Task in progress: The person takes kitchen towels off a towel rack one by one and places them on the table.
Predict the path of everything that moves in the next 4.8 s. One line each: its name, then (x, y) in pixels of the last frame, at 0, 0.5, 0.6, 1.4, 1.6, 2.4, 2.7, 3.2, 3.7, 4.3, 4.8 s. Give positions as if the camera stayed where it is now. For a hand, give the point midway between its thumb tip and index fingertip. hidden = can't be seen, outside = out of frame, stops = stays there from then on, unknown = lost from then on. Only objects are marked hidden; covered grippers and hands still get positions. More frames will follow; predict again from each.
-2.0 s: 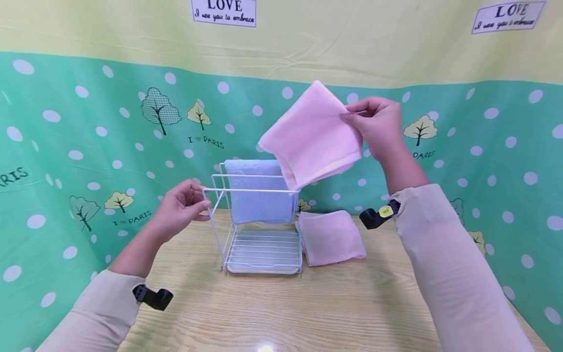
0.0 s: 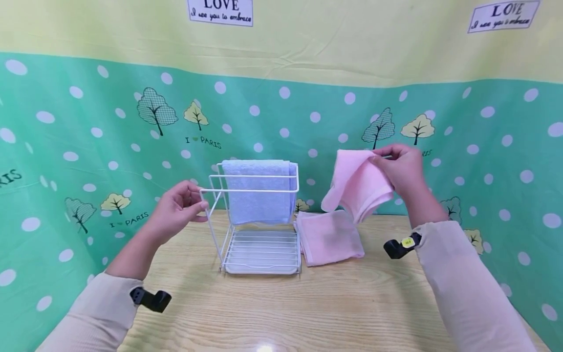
pink towel: (359, 182) (358, 197) (359, 203) (366, 220) (373, 222) (383, 234) (384, 233) (387, 232) (388, 233) (384, 238) (384, 238)
right hand: (370, 155) (371, 171) (370, 175) (389, 200) (400, 206) (404, 226) (407, 226) (412, 226) (411, 226) (408, 225) (397, 220)

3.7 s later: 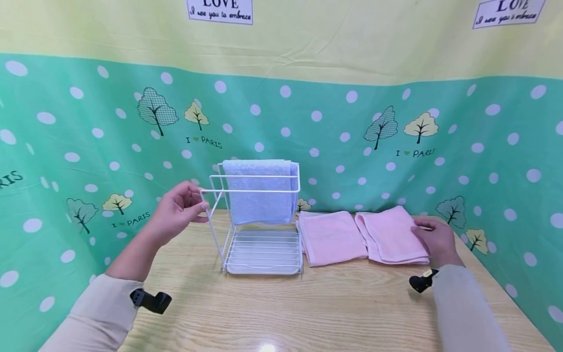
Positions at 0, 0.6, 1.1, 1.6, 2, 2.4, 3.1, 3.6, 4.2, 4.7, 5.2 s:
right hand: (414, 225) (412, 225) (400, 220) (392, 220) (383, 219) (371, 217) (353, 203) (335, 191) (324, 183) (314, 176) (303, 171)

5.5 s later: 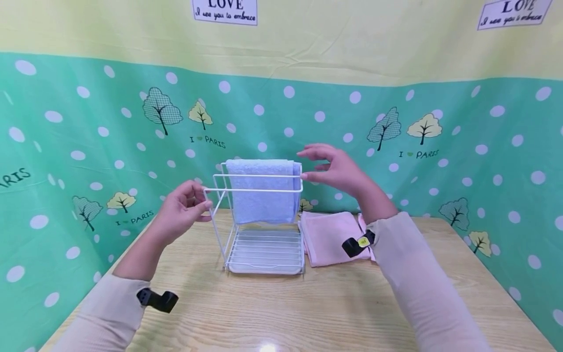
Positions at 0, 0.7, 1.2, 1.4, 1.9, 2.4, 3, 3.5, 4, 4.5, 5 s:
light blue towel: (264, 191) (264, 191) (264, 191) (264, 191) (264, 191) (263, 190) (264, 189) (260, 177) (263, 168) (272, 158) (280, 151)
right hand: (297, 166) (282, 162) (270, 162) (266, 162) (263, 163) (260, 165) (261, 162) (263, 148) (270, 136) (284, 128) (301, 123)

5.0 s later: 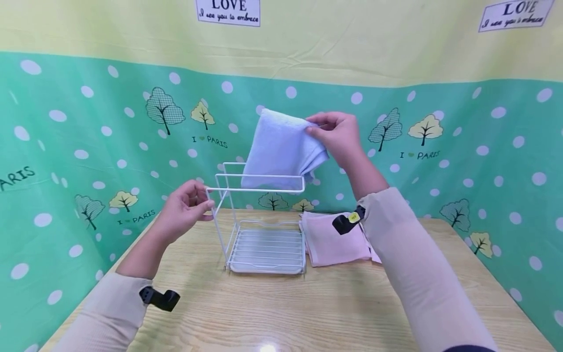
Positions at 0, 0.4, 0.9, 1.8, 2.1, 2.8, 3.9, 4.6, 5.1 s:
light blue towel: (282, 151) (292, 145) (317, 139) (348, 140) (361, 155) (364, 184) (361, 227) (349, 263) (360, 271)
right hand: (303, 123) (321, 120) (348, 114) (384, 113) (389, 120) (389, 156) (379, 198) (365, 232) (389, 249)

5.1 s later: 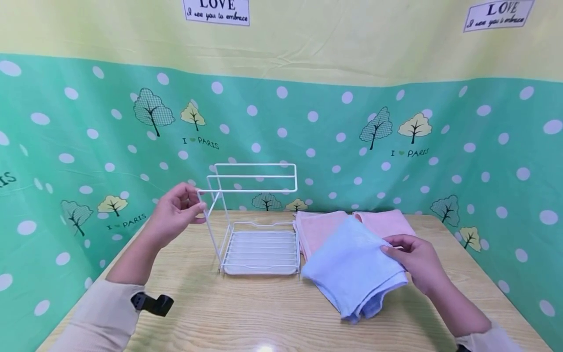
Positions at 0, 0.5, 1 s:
light blue towel: (355, 269) (364, 280) (366, 288)
right hand: (382, 246) (394, 262) (398, 279)

